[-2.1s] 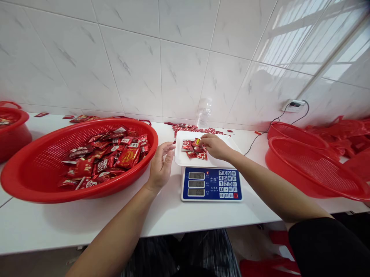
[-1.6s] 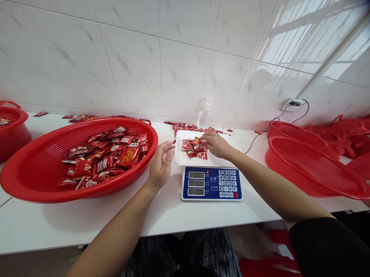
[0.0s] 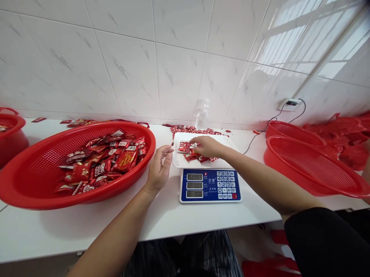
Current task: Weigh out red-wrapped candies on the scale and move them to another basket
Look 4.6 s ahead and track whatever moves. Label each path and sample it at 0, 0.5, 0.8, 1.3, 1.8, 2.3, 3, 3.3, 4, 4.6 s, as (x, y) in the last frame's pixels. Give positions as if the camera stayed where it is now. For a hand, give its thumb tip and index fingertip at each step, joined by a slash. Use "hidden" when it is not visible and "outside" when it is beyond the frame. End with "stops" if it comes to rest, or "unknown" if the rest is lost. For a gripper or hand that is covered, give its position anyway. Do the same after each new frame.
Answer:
small red and yellow candy: hidden (187, 150) (172, 156) (163, 149) (164, 150) (165, 151) stops
bunch of red candy packets: (194, 154) (196, 153) (196, 153) (196, 153) (196, 153) (193, 153) (186, 151) (189, 146) (296, 129) (293, 158)
left hand: (170, 155)/(171, 147) (175, 158)/(173, 149) (178, 160)/(175, 150) (167, 153)/(161, 145) (168, 153)/(163, 146) (169, 154)/(165, 146) stops
right hand: (195, 148)/(189, 145) (186, 146)/(185, 144) (179, 153)/(173, 153) (203, 149)/(199, 146) (206, 147)/(207, 144) (203, 144)/(199, 138) (181, 160)/(180, 145) (186, 152)/(185, 144) (285, 130)/(291, 131) (209, 142)/(206, 135)

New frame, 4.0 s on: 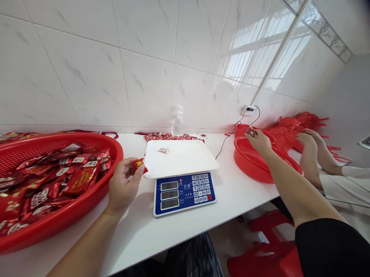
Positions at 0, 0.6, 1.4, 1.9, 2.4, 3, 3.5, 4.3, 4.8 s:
small red and yellow candy: (139, 164) (138, 165) (139, 165) (123, 164) hidden hidden hidden hidden hidden
bunch of red candy packets: (251, 133) (251, 158) stops
pale pink candy packet: (164, 151) (164, 151) (246, 139) hidden hidden hidden hidden hidden hidden
red and gold candy packet: hidden hidden hidden hidden hidden hidden (141, 144) (166, 156) (166, 156)
red candy packet with white label: hidden hidden hidden hidden hidden hidden (140, 151) (182, 164) (182, 164)
left hand: (144, 167)/(138, 159) (142, 168)/(137, 162) (143, 170)/(139, 162) (128, 169)/(126, 159) (32, 235)/(43, 196) (24, 203)/(21, 197) (148, 154)/(143, 152) (144, 150)/(141, 133) (44, 218)/(52, 201)
right hand: (246, 135)/(250, 134) (183, 151)/(180, 144) (249, 139)/(245, 137) (178, 203)/(168, 199) (156, 232)/(145, 236) (156, 233)/(145, 236) (157, 228)/(145, 231) (156, 230)/(144, 232) (156, 236)/(143, 240)

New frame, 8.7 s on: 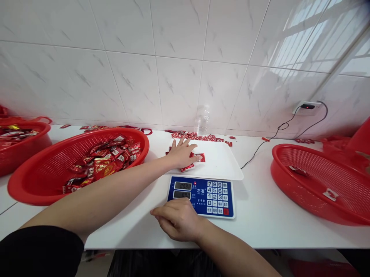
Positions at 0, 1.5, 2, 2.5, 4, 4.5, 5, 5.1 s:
right hand: (160, 218)/(151, 214) (153, 241)/(146, 236) (152, 241)/(145, 238) (153, 239)/(145, 237) (146, 253)/(143, 244) (147, 244)/(146, 236) (197, 160)/(194, 151) (198, 161)/(195, 151)

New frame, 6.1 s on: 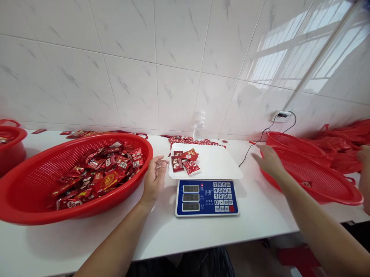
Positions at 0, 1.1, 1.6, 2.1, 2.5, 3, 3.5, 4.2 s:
handful of red candy packets: (190, 165) (194, 150) (283, 149) hidden hidden hidden hidden hidden
dark red candy packet: (177, 164) (177, 164) (177, 164) (177, 164) (180, 153) (252, 143) hidden hidden
left hand: (165, 164)/(164, 158) (163, 164)/(162, 158) (165, 164)/(163, 158) (164, 165)/(164, 158) (164, 164)/(163, 158) (167, 165)/(166, 160) (166, 164)/(165, 158) (119, 181)/(119, 170)
right hand: (252, 154)/(254, 147) (193, 154)/(190, 150) (276, 149)/(280, 145) (247, 146)/(247, 143) (184, 158)/(179, 152) (257, 150)/(251, 146) (278, 160)/(277, 157) (169, 258)/(158, 262)

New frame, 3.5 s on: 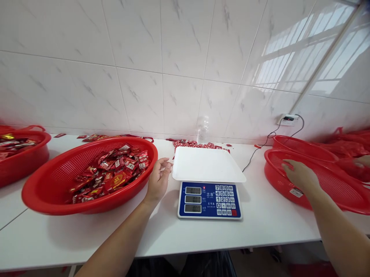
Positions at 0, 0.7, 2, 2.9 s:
left hand: (171, 165)/(170, 160) (129, 180)/(128, 170) unknown
right hand: (284, 165)/(284, 161) (171, 254)/(161, 256) (175, 246)/(164, 248) (175, 246)/(165, 246)

